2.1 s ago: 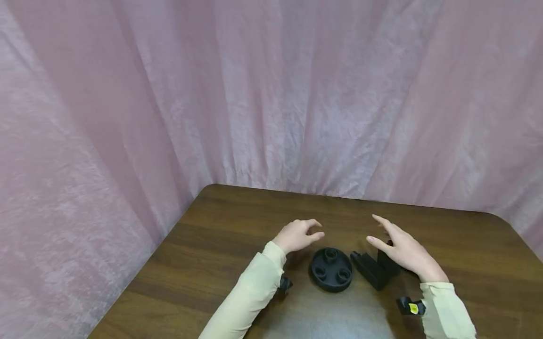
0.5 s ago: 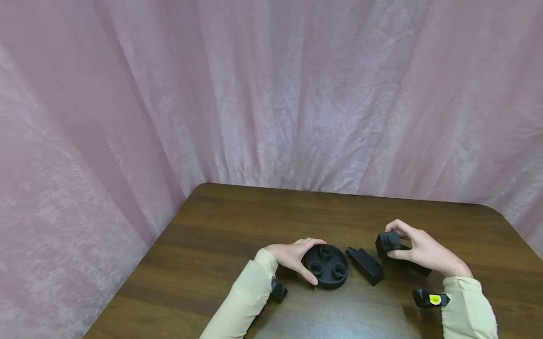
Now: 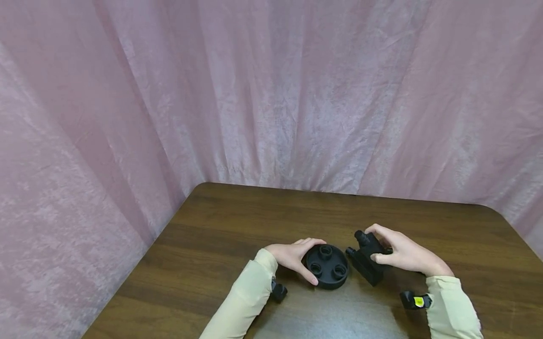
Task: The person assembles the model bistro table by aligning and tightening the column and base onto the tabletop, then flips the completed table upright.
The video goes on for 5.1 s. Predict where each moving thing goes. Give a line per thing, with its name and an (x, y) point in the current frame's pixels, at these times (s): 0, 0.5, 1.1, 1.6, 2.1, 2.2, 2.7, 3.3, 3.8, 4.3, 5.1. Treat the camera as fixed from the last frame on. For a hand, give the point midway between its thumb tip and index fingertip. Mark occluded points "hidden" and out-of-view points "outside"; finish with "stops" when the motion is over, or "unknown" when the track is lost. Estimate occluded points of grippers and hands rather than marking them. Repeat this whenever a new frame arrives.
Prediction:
black square leg with threaded tip: (371, 246) (367, 250) (357, 256) (350, 254) (346, 257) (345, 257) (345, 263) (342, 267) (341, 259) (343, 255) (347, 259)
right hand: (363, 244) (357, 247) (351, 255) (348, 249) (345, 249) (345, 250) (345, 254) (342, 260) (338, 252) (348, 245) (356, 253)

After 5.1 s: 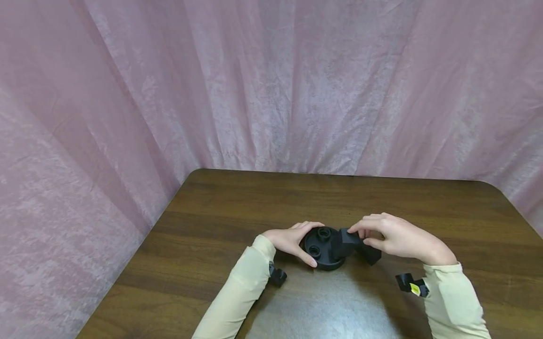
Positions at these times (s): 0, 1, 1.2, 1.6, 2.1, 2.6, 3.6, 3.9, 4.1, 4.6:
right hand: (353, 237) (328, 242) (328, 241) (339, 239) (337, 231) (350, 240) (343, 243) (343, 245) (344, 243) (362, 244)

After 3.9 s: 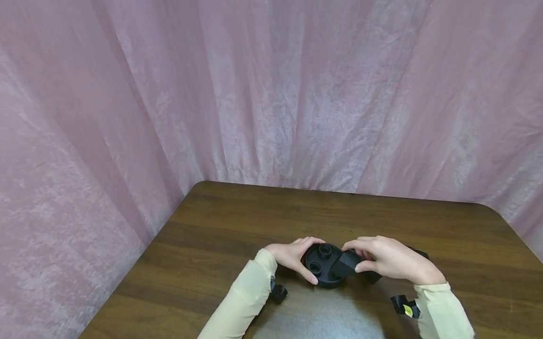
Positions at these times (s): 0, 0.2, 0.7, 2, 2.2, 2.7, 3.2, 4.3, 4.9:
black round tabletop with three sockets: (325, 266) (325, 265) (325, 264) (327, 260) (327, 259) (329, 253) (327, 253) (334, 258) (334, 259)
black square leg with threaded tip: (345, 264) (346, 263) (346, 262) (347, 258) (347, 256) hidden hidden (350, 237) (351, 236)
black square leg with threaded tip: (372, 276) (372, 276) (367, 262) (362, 226) (359, 232) (340, 241) (332, 247) (336, 257) (332, 261)
right hand: (345, 259) (345, 257) (363, 260) (363, 224) (357, 226) (337, 238) (324, 243) (339, 255) (328, 257)

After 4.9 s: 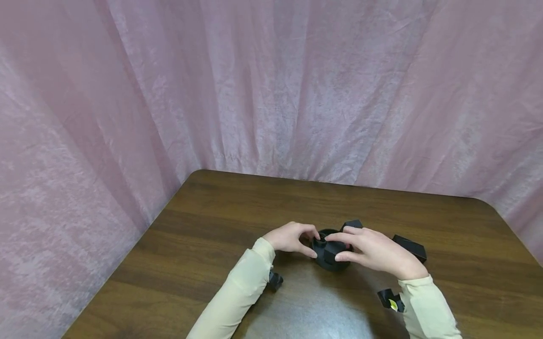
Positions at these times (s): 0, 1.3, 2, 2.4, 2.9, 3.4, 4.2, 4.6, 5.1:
right hand: (328, 249) (336, 237) (339, 236) (336, 242) (342, 245) (342, 246) (342, 248) (337, 252) (339, 253)

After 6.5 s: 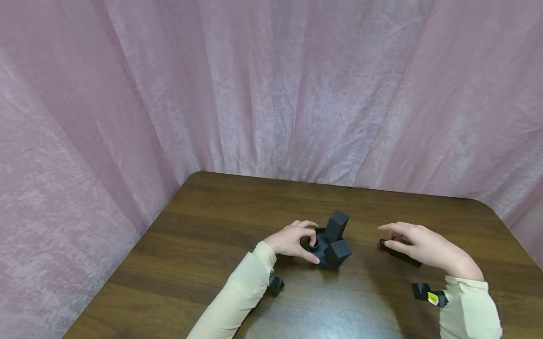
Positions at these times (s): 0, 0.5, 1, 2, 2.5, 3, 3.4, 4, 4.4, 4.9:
black square leg with threaded tip: (336, 226) (332, 223) (335, 230) (326, 228) (321, 225) stops
black square leg with threaded tip: (337, 252) (339, 247) (349, 256) (350, 245) (347, 228) (350, 228) stops
black square leg with threaded tip: (402, 253) (402, 253) (398, 247) (386, 229) (357, 240) (340, 244) (335, 246) (335, 248) (332, 251) (328, 254)
right hand: (376, 236) (399, 242) unknown

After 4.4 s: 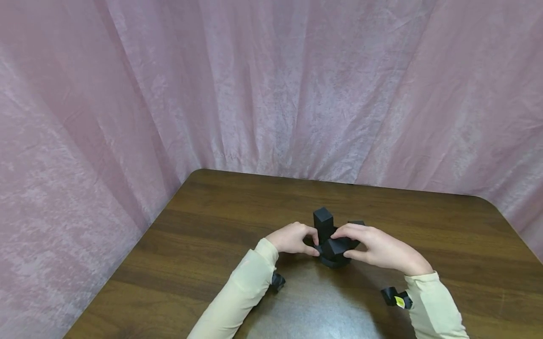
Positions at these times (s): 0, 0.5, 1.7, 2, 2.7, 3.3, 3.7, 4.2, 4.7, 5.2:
right hand: (335, 246) (333, 248) (326, 241) (325, 238) (332, 235) (335, 241) (340, 241) (336, 244) (326, 246) (326, 248)

